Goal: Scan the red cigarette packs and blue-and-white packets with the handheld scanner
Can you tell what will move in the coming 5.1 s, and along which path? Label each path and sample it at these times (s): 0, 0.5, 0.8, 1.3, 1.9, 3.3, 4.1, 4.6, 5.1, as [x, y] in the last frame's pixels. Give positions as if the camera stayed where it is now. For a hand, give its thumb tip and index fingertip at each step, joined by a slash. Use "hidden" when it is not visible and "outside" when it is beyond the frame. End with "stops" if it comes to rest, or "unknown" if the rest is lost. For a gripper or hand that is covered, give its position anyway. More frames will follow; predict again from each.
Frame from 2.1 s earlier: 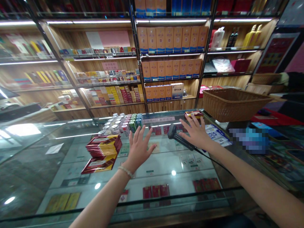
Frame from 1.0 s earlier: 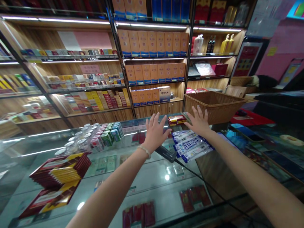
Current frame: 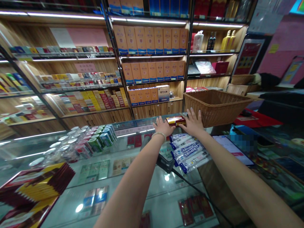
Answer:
red and yellow flat pack: [175, 120] [175, 120] [175, 120] [173, 116] [145, 121] [129, 154] [127, 156] [123, 154] [122, 153]
handheld barcode scanner: [163, 163] [163, 163] [163, 163] [163, 163] [163, 163] [163, 163] [163, 163] [163, 163] [150, 153]
left hand: [175, 126]/[165, 121] [176, 127]/[166, 122] [175, 128]/[167, 123] [168, 122]/[163, 117] [131, 126]/[131, 121] [116, 166]/[108, 154] [115, 169]/[109, 153] [111, 167]/[107, 151] [112, 166]/[106, 151]
right hand: [180, 123]/[185, 117] [181, 123]/[185, 120] [183, 123]/[184, 120] [183, 118]/[182, 117] [160, 124]/[158, 120] [141, 148]/[146, 149] [142, 149]/[145, 141] [146, 162]/[156, 140] [151, 160]/[157, 150]

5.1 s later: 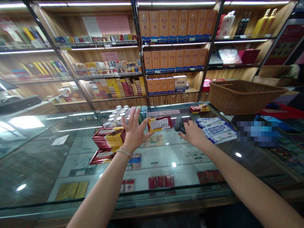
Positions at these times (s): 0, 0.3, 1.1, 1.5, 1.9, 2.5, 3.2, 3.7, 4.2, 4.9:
red and yellow flat pack: [160, 124] [159, 124] [156, 120] [155, 120] [156, 120] [156, 120] [157, 121] [158, 121] [159, 121] [165, 126]
handheld barcode scanner: [181, 126] [181, 126] [176, 122] [175, 124] [174, 125] [179, 121] [182, 124] [183, 125] [181, 127] [181, 127]
left hand: [152, 132]/[149, 120] [152, 132]/[149, 120] [149, 129]/[146, 117] [149, 128]/[145, 117] [150, 128]/[145, 117] [149, 129]/[145, 117] [151, 128]/[147, 117] [151, 130]/[147, 117] [152, 131]/[148, 118] [157, 135]/[154, 121]
right hand: [179, 133]/[184, 127] [182, 132]/[185, 126] [177, 130]/[177, 127] [176, 133]/[177, 132] [176, 134]/[177, 133] [180, 129]/[182, 123] [183, 131]/[186, 127] [183, 132]/[186, 128] [177, 131]/[182, 113] [174, 132]/[176, 118]

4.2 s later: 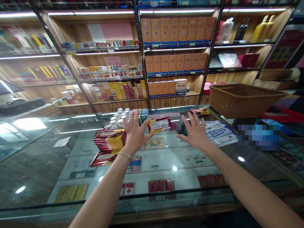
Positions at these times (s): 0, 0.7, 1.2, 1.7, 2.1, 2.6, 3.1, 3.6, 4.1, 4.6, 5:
red and yellow flat pack: [160, 124] [166, 129] [166, 129] [167, 132] [167, 134] [165, 134] [164, 134] [164, 133] [167, 129] stops
left hand: [152, 133]/[149, 120] [158, 138]/[155, 124] [157, 138]/[154, 123] [159, 140]/[158, 125] [164, 143]/[163, 126] [164, 141]/[161, 127] [166, 143]/[163, 127] [166, 143]/[163, 127] [157, 140]/[151, 118] [157, 138]/[154, 120] [156, 138]/[154, 122]
right hand: [178, 134]/[182, 116] [174, 135]/[176, 121] [174, 138]/[175, 122] [172, 142]/[173, 125] [171, 142]/[171, 127] [170, 147]/[170, 122] [168, 144]/[167, 126] [170, 139]/[171, 126] [175, 134]/[177, 123] [175, 134]/[177, 123] [173, 134]/[176, 123]

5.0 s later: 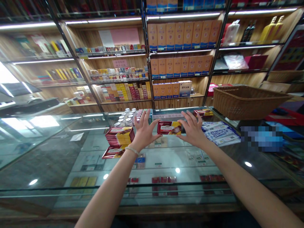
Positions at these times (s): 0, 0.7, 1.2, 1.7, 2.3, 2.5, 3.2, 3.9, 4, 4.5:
red and yellow flat pack: [170, 128] [150, 135] [124, 149] [118, 156] [117, 157] [117, 156] [117, 155] [116, 151] stops
left hand: [160, 135]/[159, 121] [141, 142]/[137, 126] [116, 158]/[113, 141] [109, 165]/[109, 151] [110, 163]/[109, 152] [110, 162]/[109, 152] [110, 160]/[109, 153] [110, 159]/[98, 140] [111, 159]/[99, 140] [123, 150]/[113, 131]
right hand: [176, 133]/[179, 122] [159, 141]/[161, 127] [133, 157]/[136, 141] [125, 163]/[129, 148] [124, 163]/[127, 149] [124, 163]/[128, 151] [125, 160]/[126, 149] [125, 160]/[122, 143] [125, 161]/[122, 143] [140, 146]/[138, 130]

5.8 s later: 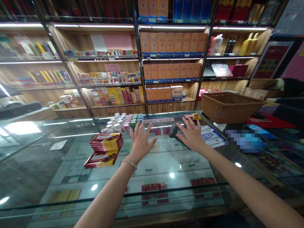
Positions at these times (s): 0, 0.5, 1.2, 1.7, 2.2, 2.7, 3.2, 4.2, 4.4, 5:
left hand: [155, 137]/[151, 124] [154, 138]/[151, 126] [170, 123]/[166, 113] [186, 118]/[182, 108] [189, 116]/[185, 106] [189, 118]/[183, 111] [190, 119]/[183, 114] [192, 120]/[186, 111] [192, 120]/[186, 113] [189, 122]/[184, 115]
right hand: [178, 134]/[177, 124] [186, 130]/[185, 121] [203, 118]/[203, 110] [199, 117]/[201, 110] [197, 116]/[198, 110] [195, 118]/[197, 112] [194, 117]/[198, 113] [196, 118]/[199, 114] [196, 119]/[196, 114] [196, 120]/[197, 115]

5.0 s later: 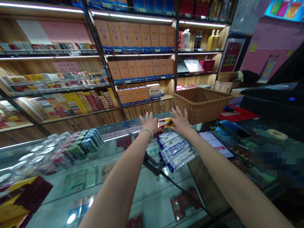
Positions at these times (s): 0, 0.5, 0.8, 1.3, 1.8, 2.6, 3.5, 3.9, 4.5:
red and yellow flat pack: [164, 122] [165, 123] [162, 120] [144, 124] [122, 137] [113, 158] [110, 164] [109, 170] [109, 170]
left hand: [162, 130]/[157, 122] [162, 130]/[159, 119] [159, 128]/[156, 115] [138, 132]/[134, 118] [113, 148]/[108, 132] [106, 171]/[98, 153] [102, 178]/[96, 156] [108, 181]/[104, 161] [108, 179]/[103, 162]
right hand: [170, 127]/[170, 121] [170, 128]/[171, 120] [168, 126]/[169, 118] [152, 127]/[152, 116] [130, 143]/[131, 129] [123, 164]/[123, 145] [121, 173]/[121, 153] [116, 178]/[115, 160] [110, 188]/[105, 158]

